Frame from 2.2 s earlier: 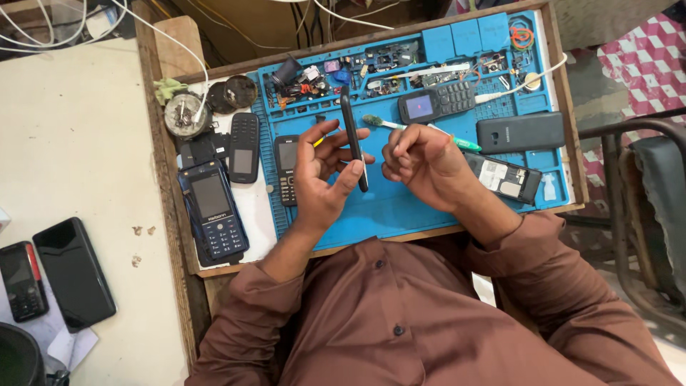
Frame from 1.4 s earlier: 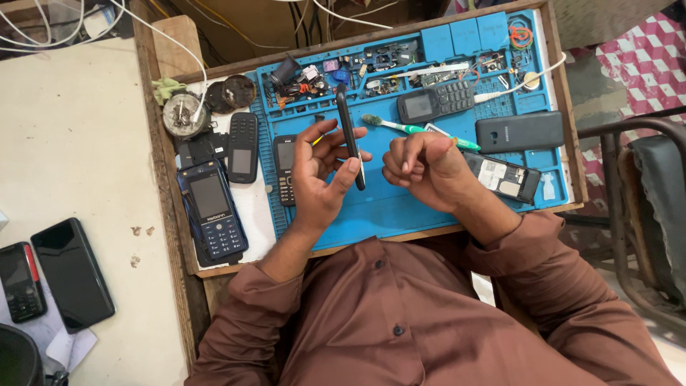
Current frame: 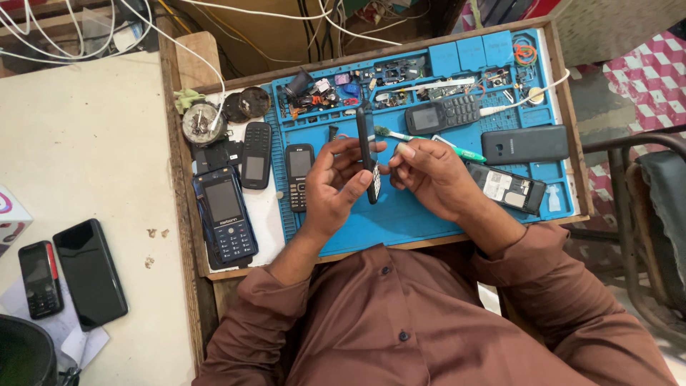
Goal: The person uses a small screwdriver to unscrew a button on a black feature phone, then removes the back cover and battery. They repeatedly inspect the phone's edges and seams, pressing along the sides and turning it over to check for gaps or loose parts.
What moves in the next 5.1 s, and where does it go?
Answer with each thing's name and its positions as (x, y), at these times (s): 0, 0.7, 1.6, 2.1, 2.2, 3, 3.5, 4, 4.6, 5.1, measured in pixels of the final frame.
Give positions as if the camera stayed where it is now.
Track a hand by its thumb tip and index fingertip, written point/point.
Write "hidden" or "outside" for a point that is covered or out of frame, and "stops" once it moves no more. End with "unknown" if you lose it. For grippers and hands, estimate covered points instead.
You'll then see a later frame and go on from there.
black feature phone with white keys: (368, 153) (380, 165) (406, 181) (393, 178) (390, 175) (396, 177) (392, 181) (383, 184) (381, 187) (374, 184)
left hand: (368, 173)/(362, 143) (362, 177)/(380, 152) (397, 210)/(401, 173) (381, 182)/(394, 171) (373, 171)/(387, 172) (396, 188)/(383, 160) (407, 207)/(378, 149) (405, 207)/(373, 149) (384, 203)/(374, 148) (381, 203)/(343, 144)
right hand: (410, 148)/(398, 162) (443, 135)/(397, 124) (441, 134)/(414, 145) (432, 138)/(408, 144) (432, 139)/(406, 140) (435, 155)/(392, 134) (421, 205)/(391, 150) (404, 212)/(382, 160) (382, 219)/(375, 171) (382, 221)/(366, 164)

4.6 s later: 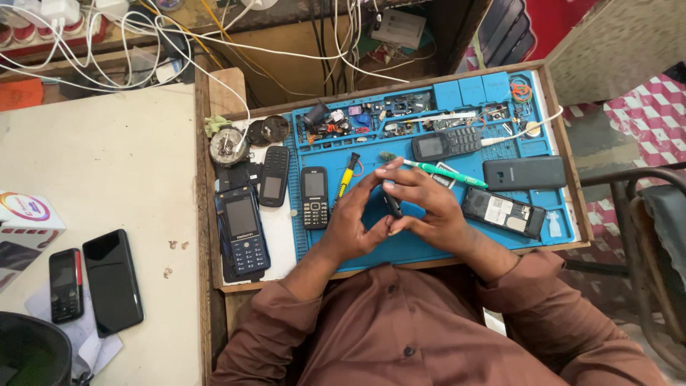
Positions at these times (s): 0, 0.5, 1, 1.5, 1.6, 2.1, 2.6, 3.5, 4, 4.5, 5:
black feature phone with white keys: (392, 203) (385, 199) (377, 196) (369, 190) (369, 190) (366, 194) (374, 189) (377, 189) (382, 185) stops
left hand: (394, 219)/(387, 167) (392, 218)/(359, 162) (372, 202)/(373, 161) (369, 200)/(359, 159) (369, 199)/(358, 159) (359, 203)/(360, 172) (352, 195)/(363, 166) (354, 189)/(363, 171) (354, 191)/(366, 158) (356, 195)/(370, 160) (359, 195)/(374, 163)
right hand: (392, 234)/(387, 188) (392, 236)/(379, 181) (381, 233)/(373, 175) (378, 233)/(369, 173) (379, 229)/(368, 172) (379, 223)/(367, 179) (379, 213)/(365, 181) (380, 211)/(365, 183) (384, 209)/(369, 180) stops

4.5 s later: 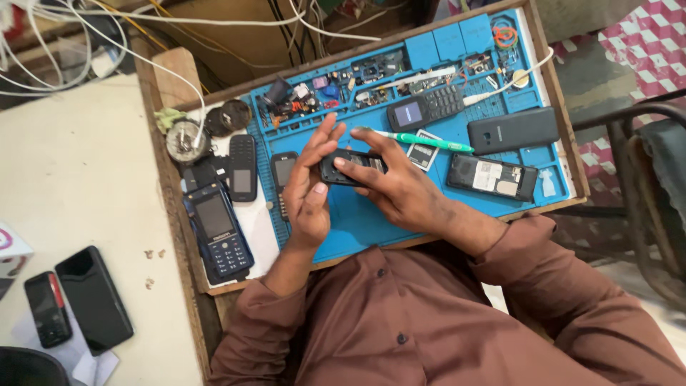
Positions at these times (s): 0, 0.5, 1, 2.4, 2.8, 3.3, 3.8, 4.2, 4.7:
black feature phone with white keys: (353, 168) (355, 169) (355, 170) (358, 172) (360, 174) (365, 180) (366, 189) (367, 187) (372, 185)
left hand: (322, 183)/(333, 142) (326, 182)/(339, 145) (327, 185)/(339, 151) (354, 192)/(328, 137) (365, 203)/(346, 138) (373, 207)/(351, 147) (374, 208)/(351, 156) (373, 207)/(352, 154) (378, 210)/(356, 153)
right hand: (358, 193)/(336, 164) (362, 193)/(340, 163) (363, 196)/(341, 167) (364, 197)/(348, 155) (376, 198)/(356, 156) (376, 205)/(357, 156) (371, 209)/(360, 166) (374, 208)/(369, 162) (381, 208)/(369, 162)

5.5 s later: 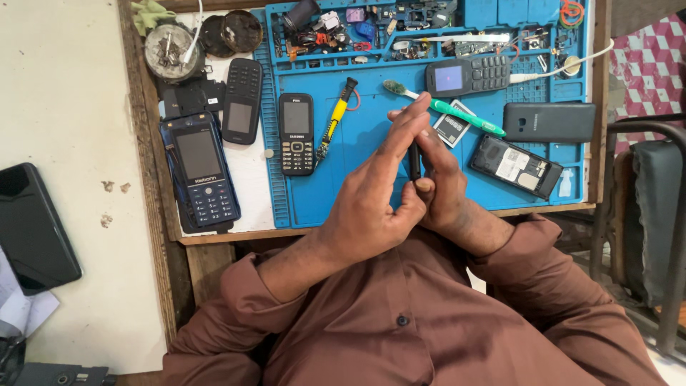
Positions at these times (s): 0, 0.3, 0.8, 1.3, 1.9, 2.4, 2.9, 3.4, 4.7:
black feature phone with white keys: (415, 160) (413, 158) (426, 141) (422, 150) (417, 139) (412, 143) (401, 132) (404, 149) (412, 151)
left hand: (409, 188)/(415, 117) (409, 186)/(413, 115) (419, 175)/(412, 110) (413, 157)/(396, 112) (426, 174)/(406, 101) (419, 172)/(406, 104) (389, 140)/(406, 102) (394, 135)/(391, 102) (405, 158)/(423, 108)
right hand: (418, 186)/(423, 132) (414, 184)/(423, 129) (447, 170)/(428, 109) (476, 124)/(423, 98) (473, 133)/(429, 94) (455, 144)/(424, 105) (463, 131)/(437, 89) (444, 149)/(427, 100) (439, 132)/(452, 122)

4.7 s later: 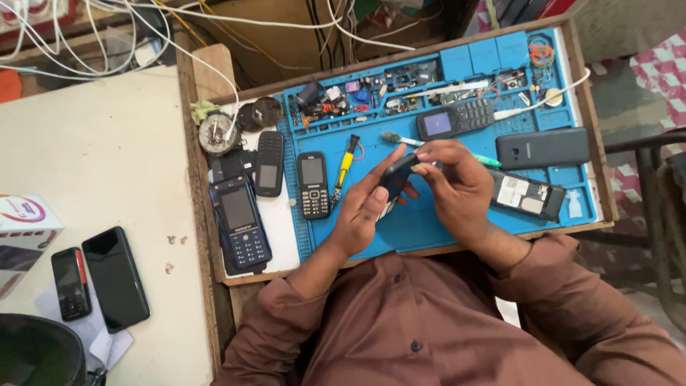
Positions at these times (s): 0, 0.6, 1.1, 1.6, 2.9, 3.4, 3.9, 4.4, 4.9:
black feature phone with white keys: (394, 184) (387, 192) (384, 194) (388, 194) (389, 203) stops
left hand: (383, 190)/(400, 149) (374, 206)/(402, 157) (364, 202)/(401, 159) (380, 214)/(404, 164) (373, 224)/(408, 175) (372, 238)/(408, 181) (374, 237)/(409, 178) (370, 230)/(407, 175) (367, 227)/(405, 174)
right hand: (418, 168)/(426, 158) (404, 185)/(411, 172) (411, 178)/(409, 170) (407, 186)/(414, 177) (400, 203)/(417, 188) (406, 204)/(413, 201) (399, 208)/(410, 201) (396, 208)/(410, 198) (397, 207)/(407, 194)

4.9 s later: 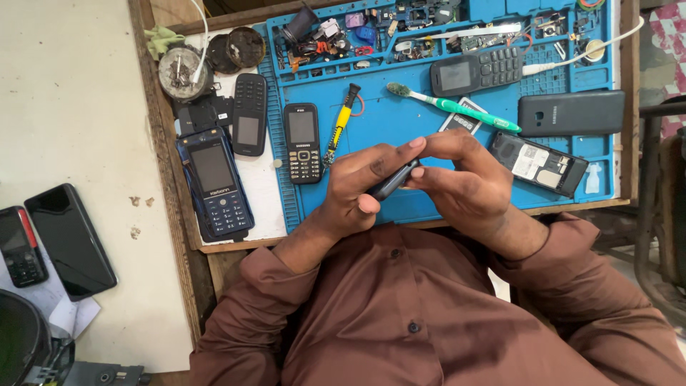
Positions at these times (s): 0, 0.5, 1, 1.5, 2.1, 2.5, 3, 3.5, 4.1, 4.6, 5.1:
black feature phone with white keys: (393, 181) (398, 183) (396, 179) (397, 182) (392, 186) (392, 191) (389, 180) (387, 165) (400, 159) (403, 162) (404, 165)
left hand: (369, 209)/(417, 140) (376, 210)/(421, 145) (365, 192)/(422, 141) (370, 179)/(422, 140) (363, 173)/(422, 162) (368, 159)/(429, 141) (359, 141)/(421, 126) (378, 167)/(401, 102) (409, 199)/(398, 122) (415, 201)/(397, 125) (419, 199)/(399, 133)
right hand: (402, 179)/(418, 167) (422, 159)/(427, 166) (413, 168)/(425, 168) (418, 171)/(429, 168) (422, 167)/(425, 167) (424, 177)/(432, 174) (413, 182)/(426, 148) (416, 158)/(416, 122) (415, 179)/(410, 139) (418, 184)/(412, 134) (413, 193)/(414, 136)

